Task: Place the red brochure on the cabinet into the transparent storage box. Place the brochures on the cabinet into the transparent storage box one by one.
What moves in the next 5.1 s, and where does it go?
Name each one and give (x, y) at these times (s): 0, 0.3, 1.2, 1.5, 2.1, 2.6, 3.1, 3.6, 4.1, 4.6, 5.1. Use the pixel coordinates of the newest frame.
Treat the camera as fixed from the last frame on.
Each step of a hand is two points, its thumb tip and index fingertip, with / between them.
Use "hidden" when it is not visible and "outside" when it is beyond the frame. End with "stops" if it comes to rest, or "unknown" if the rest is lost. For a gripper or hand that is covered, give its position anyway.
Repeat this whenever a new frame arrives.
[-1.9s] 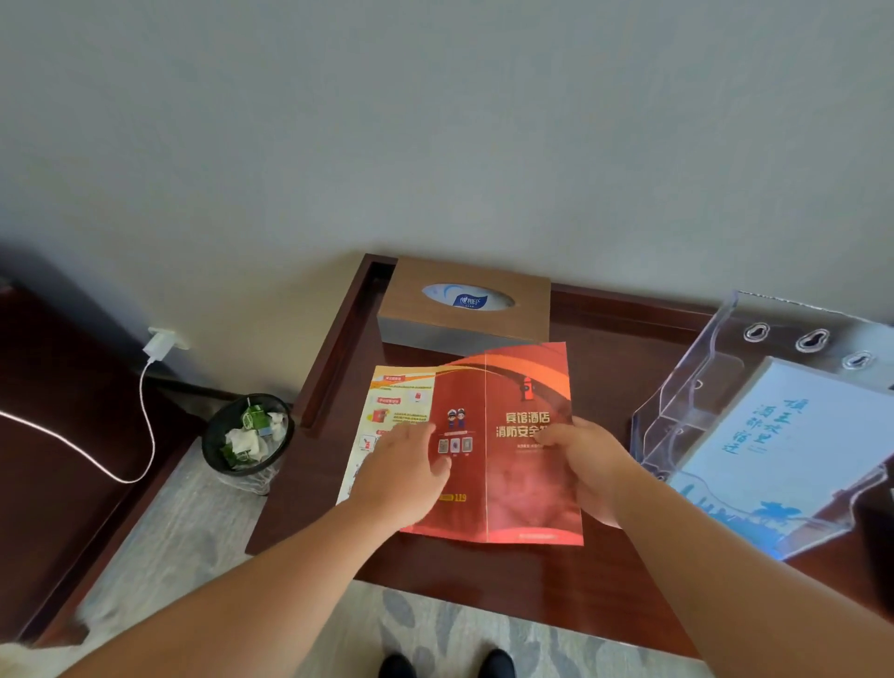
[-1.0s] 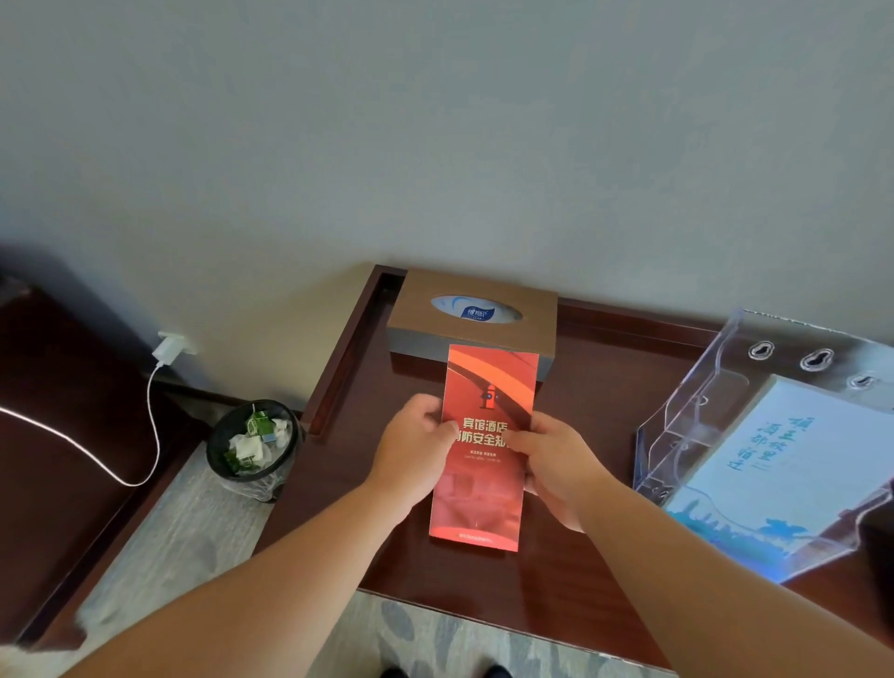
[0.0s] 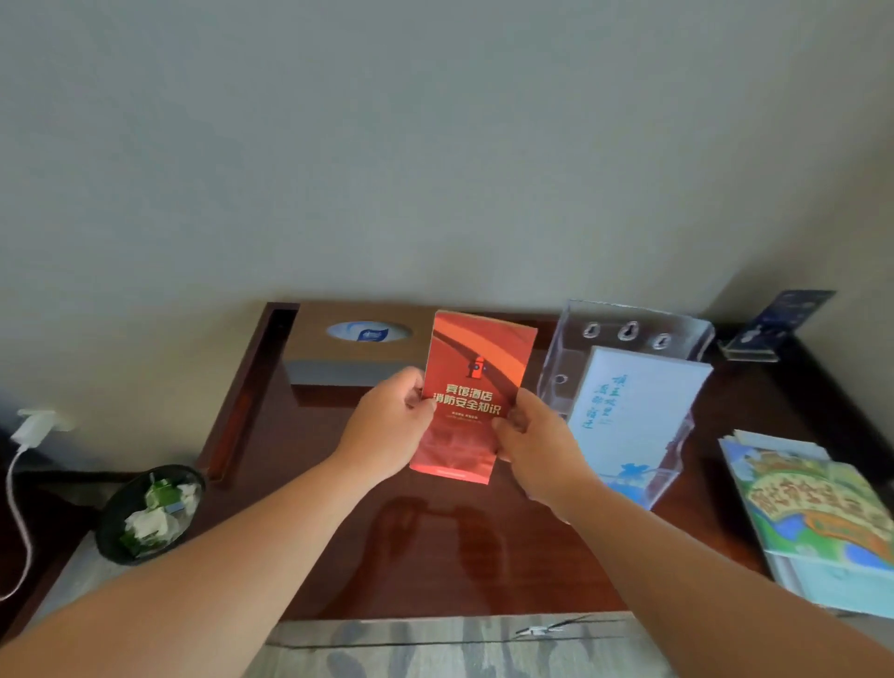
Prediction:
red folded brochure: (469, 398) (609, 362) (621, 429) (617, 431) (616, 432) (620, 432) (619, 433) (615, 433) (617, 445) stops
left hand: (430, 399)/(439, 402) (556, 355)/(572, 363) (571, 418)/(581, 430) (572, 421)/(571, 432) (589, 409)/(571, 421) (599, 415)/(589, 414) (599, 418)/(582, 405) (597, 418)/(592, 417) (600, 436)/(596, 442) (783, 489)/(783, 494) (757, 494)/(748, 488)
right hand: (493, 422)/(487, 412) (634, 382)/(627, 379) (657, 436)/(664, 446) (655, 442)/(665, 447) (659, 445)/(666, 450) (671, 441)/(679, 434) (651, 446)/(661, 433) (656, 454)/(664, 433) (670, 456)/(678, 436) (874, 524)/(873, 498) (871, 537)/(871, 539)

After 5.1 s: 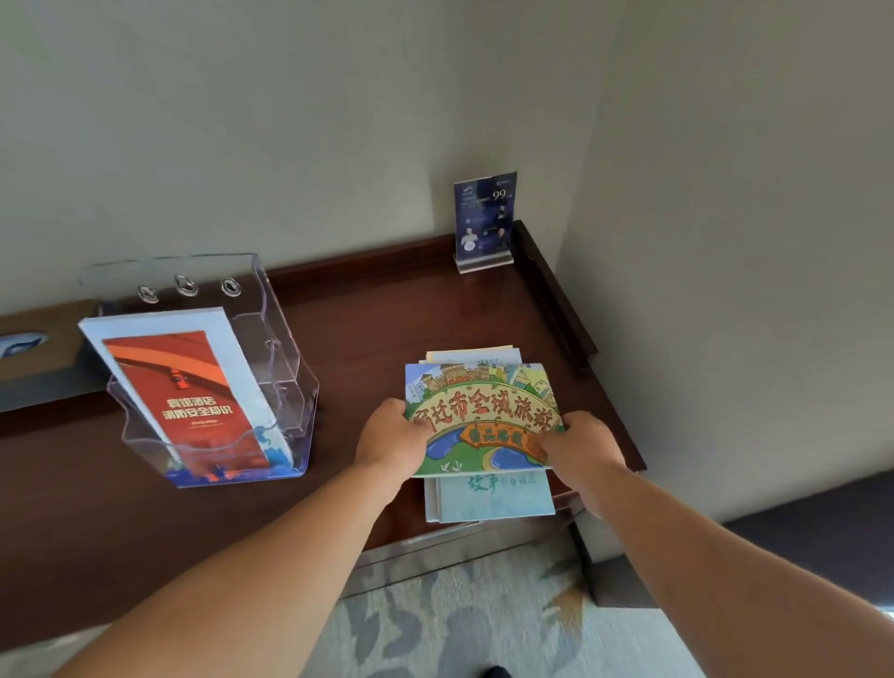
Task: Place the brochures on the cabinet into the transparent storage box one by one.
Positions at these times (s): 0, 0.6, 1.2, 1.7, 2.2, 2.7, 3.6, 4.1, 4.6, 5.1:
green cartoon tourism brochure: (483, 418) (276, 303) (144, 360) (189, 392) (209, 419) stops
brochure with horse statue photo: (493, 493) (493, 493) (493, 493) (493, 493) (493, 493) (493, 493) (484, 430) (491, 433) (500, 324) (483, 370)
left hand: (422, 420)/(417, 415) (178, 317)/(173, 300) (60, 341)/(61, 339) (100, 360)/(100, 378) (112, 381)/(105, 394) (89, 370)/(75, 346) (444, 429)/(445, 429) (446, 424)/(449, 427) (456, 355)/(465, 328) (433, 368)/(454, 342)
right hand: (539, 434)/(544, 435) (366, 267)/(353, 275) (183, 280)/(182, 275) (218, 323)/(220, 317) (256, 353)/(249, 350) (266, 372)/(257, 347) (522, 436)/(547, 415) (520, 442)/(525, 446) (537, 339)/(539, 325) (519, 376)/(523, 368)

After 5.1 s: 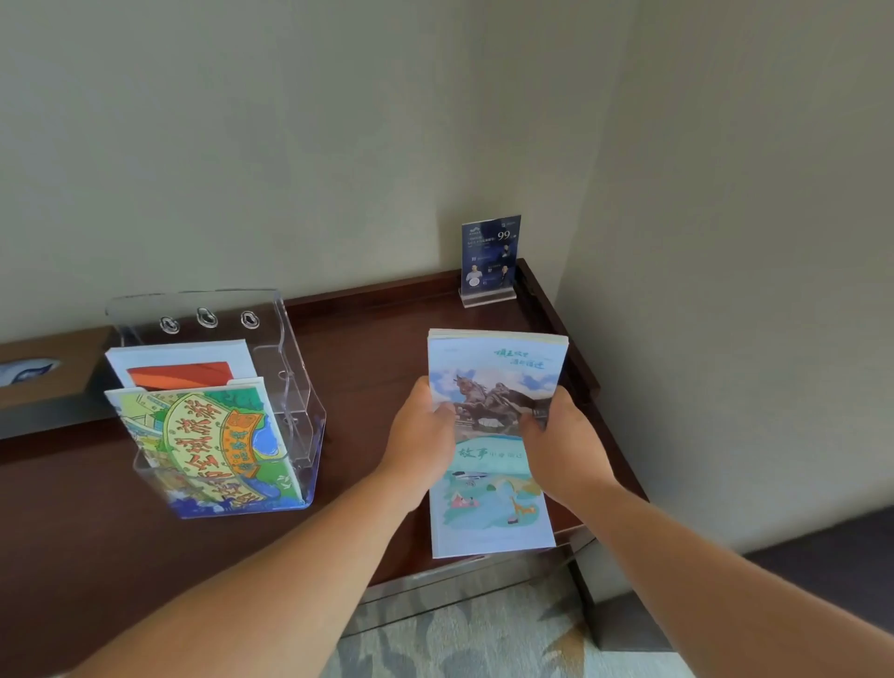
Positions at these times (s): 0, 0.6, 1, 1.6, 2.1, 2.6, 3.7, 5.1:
brochure with horse statue photo: (493, 403) (370, 260) (25, 147) (78, 240) (138, 306) (169, 323) (188, 320) (188, 320)
white booklet with pastel landscape: (489, 506) (489, 506) (489, 506) (489, 506) (489, 506) (489, 506) (489, 506) (480, 454)
left hand: (443, 400)/(464, 375) (326, 269)/(347, 253) (47, 167)/(74, 155) (79, 239)/(104, 231) (108, 288)/(136, 266) (134, 324)/(154, 324) (118, 219)/(134, 179) (436, 451)/(448, 435)
right hand: (526, 409)/(530, 401) (449, 251)/(450, 242) (189, 146)/(189, 150) (207, 234)/(208, 240) (243, 298)/(242, 303) (257, 322)/(256, 305) (273, 299)/(279, 270) (527, 448)/(513, 440)

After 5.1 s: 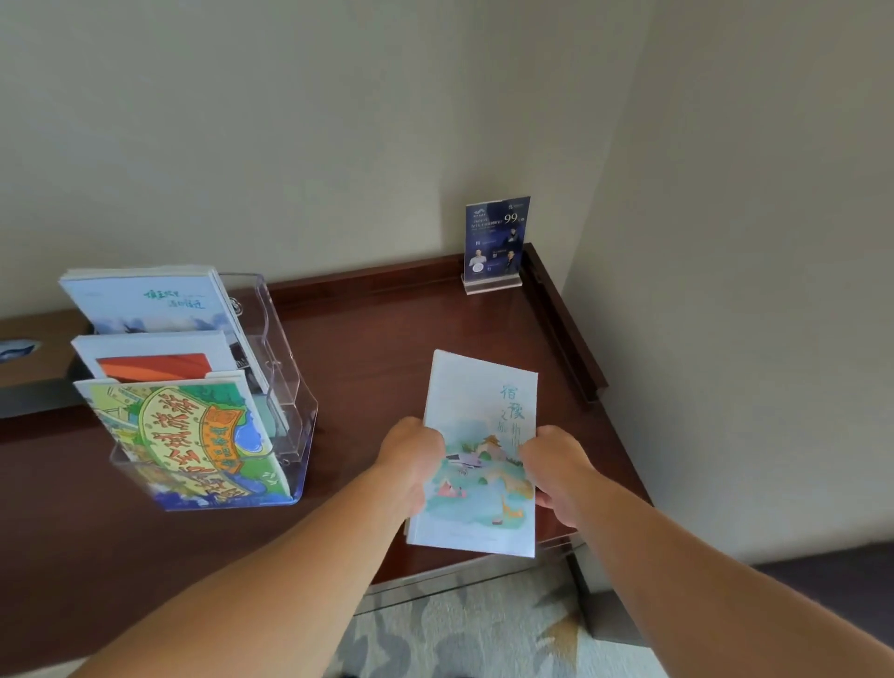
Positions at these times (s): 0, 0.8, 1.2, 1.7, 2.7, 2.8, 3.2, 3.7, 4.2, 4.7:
white booklet with pastel landscape: (478, 454) (448, 371) (155, 19) outside (94, 210) (102, 214) (126, 230) (146, 250) (172, 252) (179, 253)
left hand: (431, 451)/(444, 434) (405, 389)/(420, 344) (197, 102)/(206, 40) outside (82, 211)/(108, 184) (82, 212)/(107, 193) (90, 240)/(110, 224) (95, 253)/(100, 249) (99, 235)/(123, 217) (96, 233)/(120, 223)
right hand: (527, 450)/(513, 440) (509, 366)/(505, 358) (370, 72)/(366, 68) (144, 90)/(160, 96) (200, 171)/(206, 158) (203, 182)/(213, 174) (217, 223)/(225, 209) (224, 243)/(222, 229) (233, 236)/(226, 217) (233, 242)/(220, 220)

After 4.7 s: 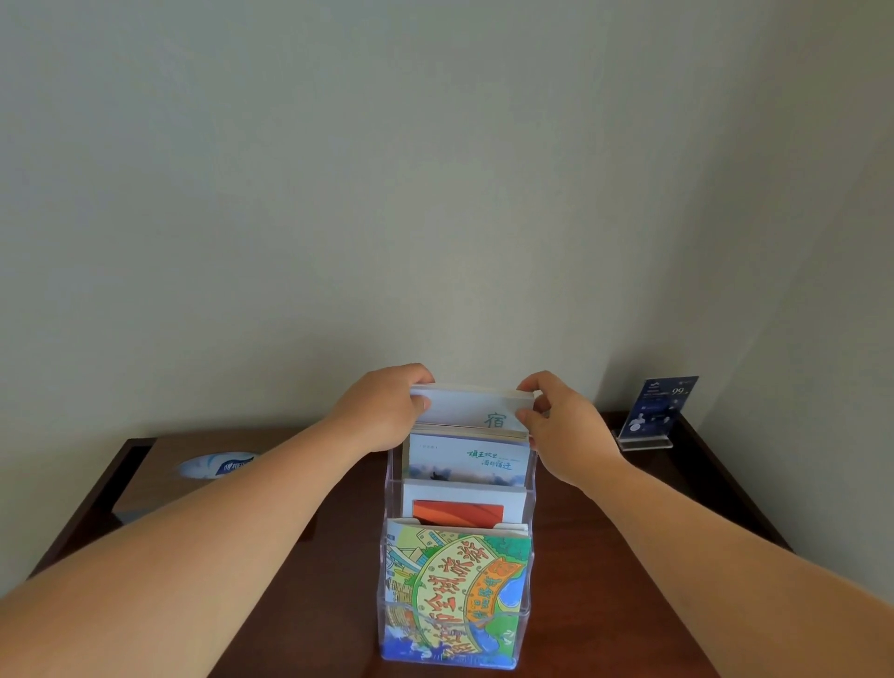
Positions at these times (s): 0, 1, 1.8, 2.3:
red folded brochure: (458, 513) (458, 513) (483, 434) (487, 403)
green cartoon tourism brochure: (455, 591) (455, 591) (486, 497) (490, 464)
brochure with horse statue photo: (468, 460) (468, 460) (486, 389) (490, 362)
white booklet with pastel landscape: (472, 410) (470, 410) (481, 352) (481, 329)
transparent tiered storage box: (458, 549) (459, 547) (481, 466) (485, 437)
left hand: (421, 389)/(429, 380) (379, 498)/(395, 517) (407, 431)/(433, 447) (415, 400)/(441, 419)
right hand: (521, 407)/(519, 390) (536, 503)/(503, 529) (538, 416)/(516, 445) (537, 387)/(516, 416)

